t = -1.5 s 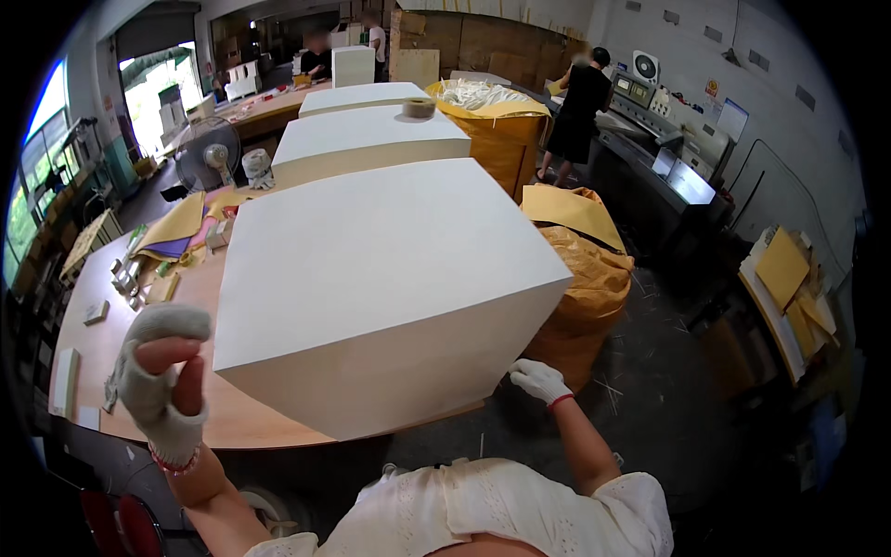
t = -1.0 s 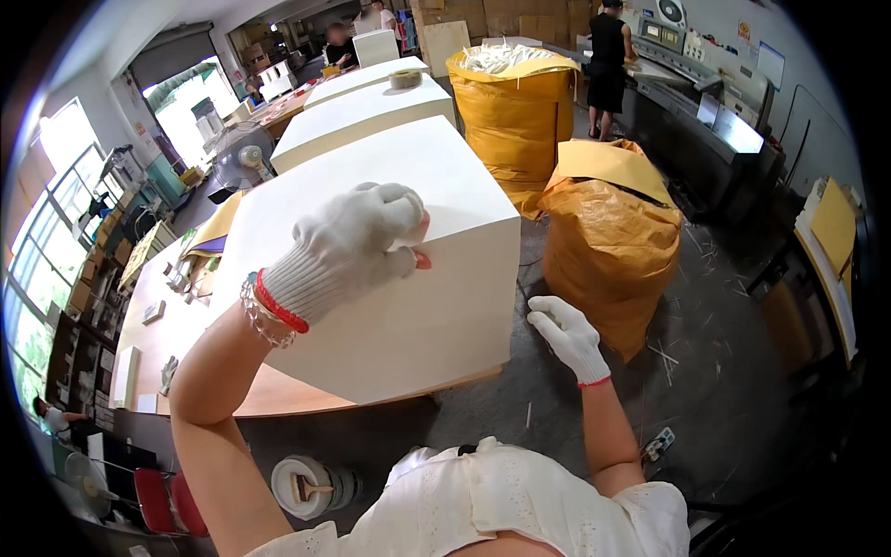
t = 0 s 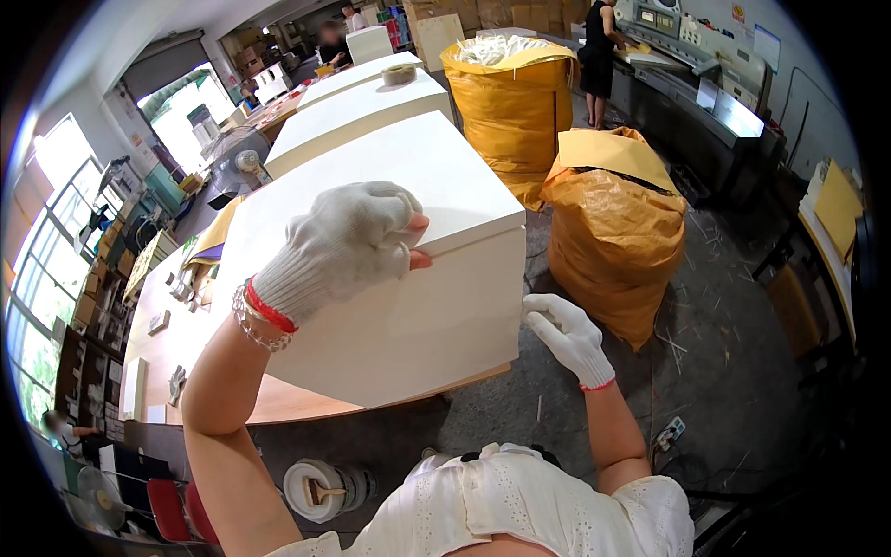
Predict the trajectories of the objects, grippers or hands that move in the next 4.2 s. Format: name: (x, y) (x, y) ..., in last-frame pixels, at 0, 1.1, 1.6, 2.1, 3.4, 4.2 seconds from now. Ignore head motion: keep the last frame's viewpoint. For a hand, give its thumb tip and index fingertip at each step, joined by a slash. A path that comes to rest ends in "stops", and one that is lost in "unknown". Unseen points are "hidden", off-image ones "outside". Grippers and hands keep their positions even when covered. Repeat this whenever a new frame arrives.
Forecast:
batch of white paper sheets: (369, 192) (318, 213) (191, 178) (143, 266) (279, 369) (270, 377)
left hand: (411, 256)/(398, 238) (431, 231)/(424, 191) (127, 96)/(134, 86) (72, 278)/(74, 263) (249, 373)/(250, 371) (223, 339)/(220, 330)
right hand: (531, 320)/(527, 305) (482, 242)/(464, 194) (329, 312)/(311, 250) (249, 366)/(222, 318) (297, 389)/(318, 385) (331, 435)/(335, 430)

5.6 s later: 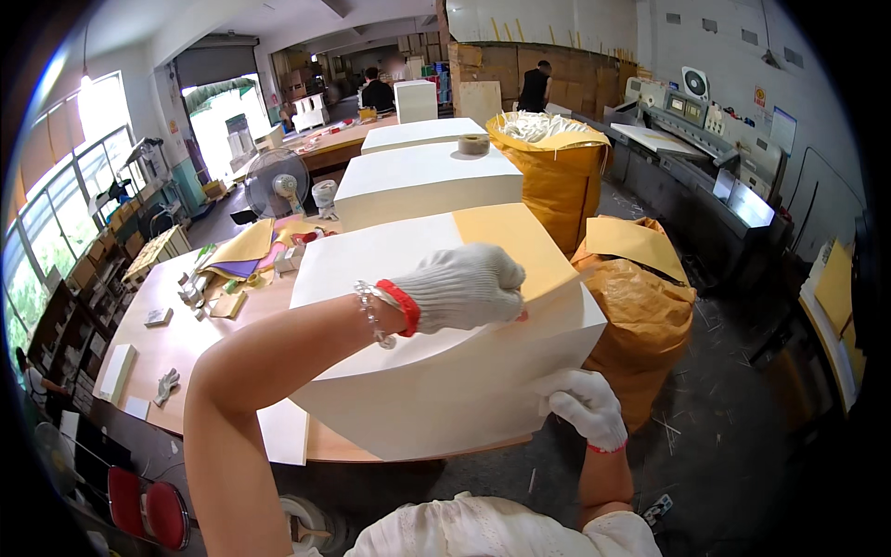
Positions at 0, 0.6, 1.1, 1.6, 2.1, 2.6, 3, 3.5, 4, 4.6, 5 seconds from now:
batch of white paper sheets: (418, 265) (418, 265) (418, 265) (418, 265) (418, 265) (418, 265) (418, 265) (460, 263) stops
yellow paper strip: (515, 248) (536, 261) (524, 225) (381, 199) (331, 293) hidden hidden hidden hidden hidden hidden
left hand: (517, 307)/(497, 311) (513, 326)/(535, 270) (564, 282)/(543, 249) (349, 199)/(355, 196) (327, 307)/(326, 302) (281, 237)/(288, 226) (501, 349)/(506, 327) (523, 336)/(513, 319) (515, 324)/(509, 320) (522, 335)/(518, 318) (522, 344)/(521, 316)
right hand: (550, 400)/(542, 392) (635, 355)/(638, 327) (589, 315)/(606, 275) (597, 318)/(589, 300) (625, 324)/(619, 303) (615, 323)/(603, 295) (625, 312)/(603, 286) (615, 316)/(599, 291) stops

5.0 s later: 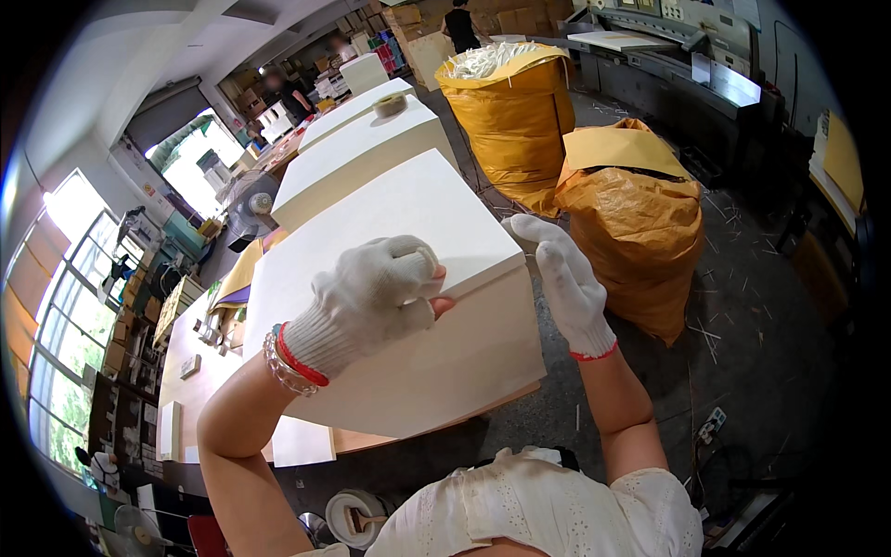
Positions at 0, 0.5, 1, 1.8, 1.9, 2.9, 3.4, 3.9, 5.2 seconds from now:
batch of white paper sheets: (383, 234) (383, 232) (375, 245) (191, 250) (184, 275) (242, 353) (318, 403) (320, 404) (307, 409)
left hand: (439, 309)/(426, 281) (438, 306)/(429, 278) (440, 302)/(441, 261) (82, 250)/(78, 230) (81, 296)/(74, 274) (218, 370)/(192, 365) (277, 408)/(275, 409) (280, 399)/(284, 404) (286, 466)/(287, 455)
right hand: (544, 249)/(522, 225) (547, 246)/(522, 223) (480, 305)/(463, 266) (387, 332)/(379, 285) (300, 399)/(277, 357) (326, 396)/(314, 407) (323, 428)/(345, 410) (324, 426)/(346, 411) (350, 459)/(336, 428)

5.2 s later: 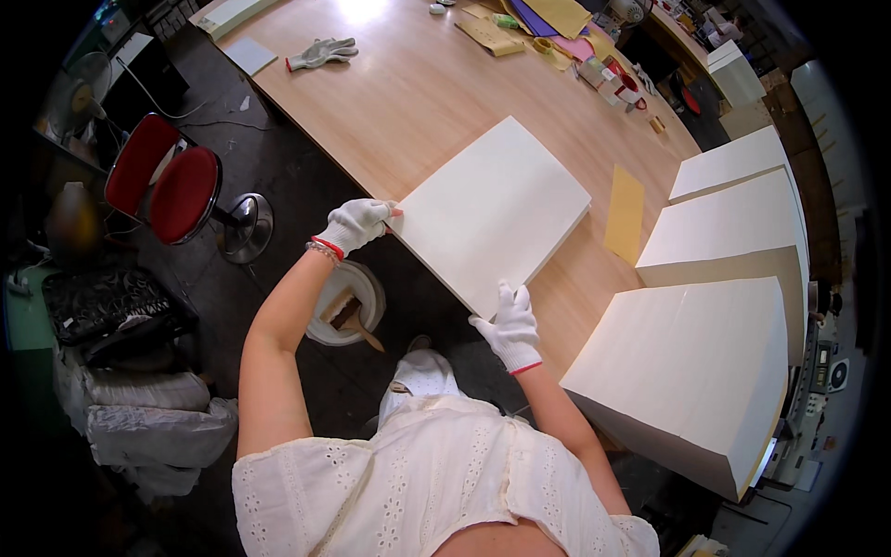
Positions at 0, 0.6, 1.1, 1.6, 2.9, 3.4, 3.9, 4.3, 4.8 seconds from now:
batch of white paper sheets: (490, 213) (490, 216) (508, 234) stops
yellow paper strip: (770, 439) (770, 439) (770, 439) (770, 439) (678, 153) (613, 192) hidden hidden hidden
left hand: (381, 222)/(398, 213) (386, 218)/(390, 221) (397, 205)/(407, 184) (757, 479)/(768, 474) (631, 142)/(621, 142) (592, 204)/(584, 203) (665, 187)/(665, 189) (741, 484)/(754, 481) (731, 477)/(744, 469)
right hand: (475, 321)/(505, 282) (471, 322)/(501, 286) (496, 379)/(501, 352) (653, 492)/(653, 476) (687, 476)/(682, 472) (693, 475)/(683, 475) (684, 469)/(680, 463) (677, 474)/(683, 464) (675, 483)/(681, 477)

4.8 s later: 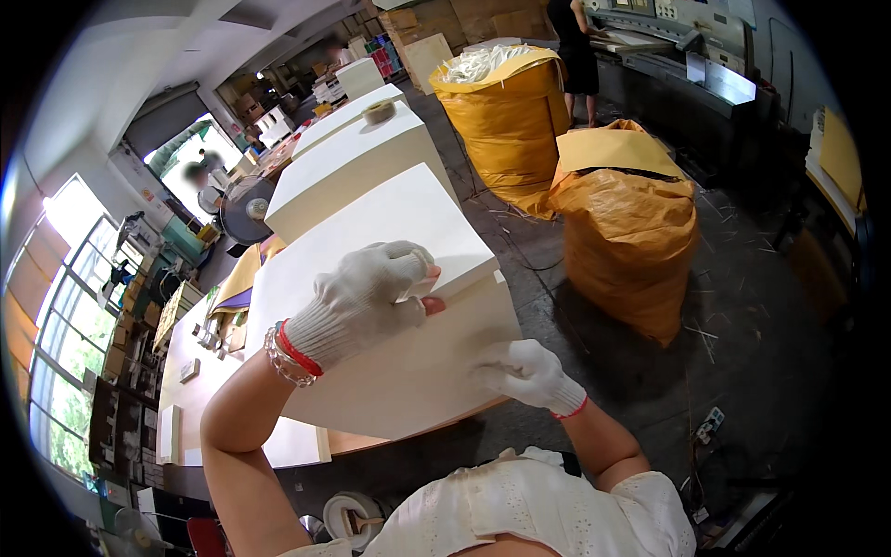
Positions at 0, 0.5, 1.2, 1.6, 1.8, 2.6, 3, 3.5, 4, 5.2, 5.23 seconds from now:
batch of white paper sheets: (376, 244) (373, 241) (363, 245) (349, 267) (327, 254) (184, 306) (203, 332) (308, 402) (313, 405) (292, 413) (293, 413)
left hand: (426, 309)/(420, 281) (425, 309)/(423, 278) (412, 306)/(413, 279) (433, 295)/(426, 249) (361, 260)/(360, 216) (111, 339)/(108, 331) (191, 383)/(160, 379) (277, 404)/(266, 394) (279, 405)/(277, 399) (283, 467)/(281, 460) (283, 467)/(281, 460)
right hand: (482, 377)/(475, 366) (476, 381)/(470, 372) (498, 331)/(486, 307) (457, 301)/(429, 271) (456, 279)/(436, 252) (279, 418)/(256, 377) (275, 417)/(268, 385) (326, 423)/(337, 411) (321, 430)/(345, 410) (341, 463)/(329, 431) (341, 463)/(329, 431)

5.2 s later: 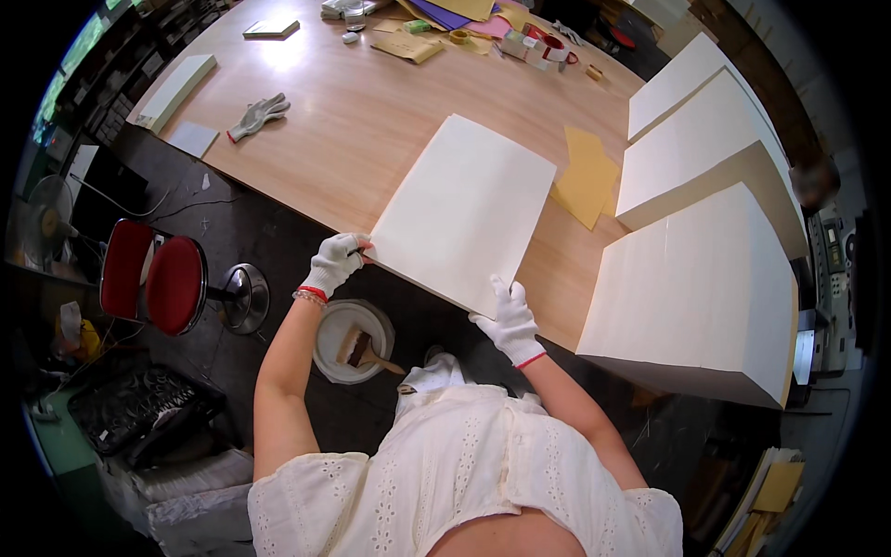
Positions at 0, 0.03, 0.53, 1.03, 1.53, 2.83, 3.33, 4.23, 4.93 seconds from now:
yellow paper strip: (794, 331) (794, 331) (794, 331) (794, 331) (794, 331) (774, 191) (571, 142) hidden hidden
left hand: (360, 254)/(370, 246) (360, 254)/(369, 246) (358, 252)/(367, 243) (359, 254)/(364, 248) (343, 252)/(343, 233) (769, 154)/(762, 151) (543, 133)/(537, 134) (796, 350)/(804, 348) (765, 388)/(777, 375)
right hand: (474, 320)/(497, 276) (474, 320)/(497, 276) (478, 323)/(496, 277) (472, 321)/(489, 278) (494, 344)/(498, 308) (686, 397)/(687, 383) (694, 397)/(692, 393) (707, 403)/(710, 393) (738, 428)/(746, 412)

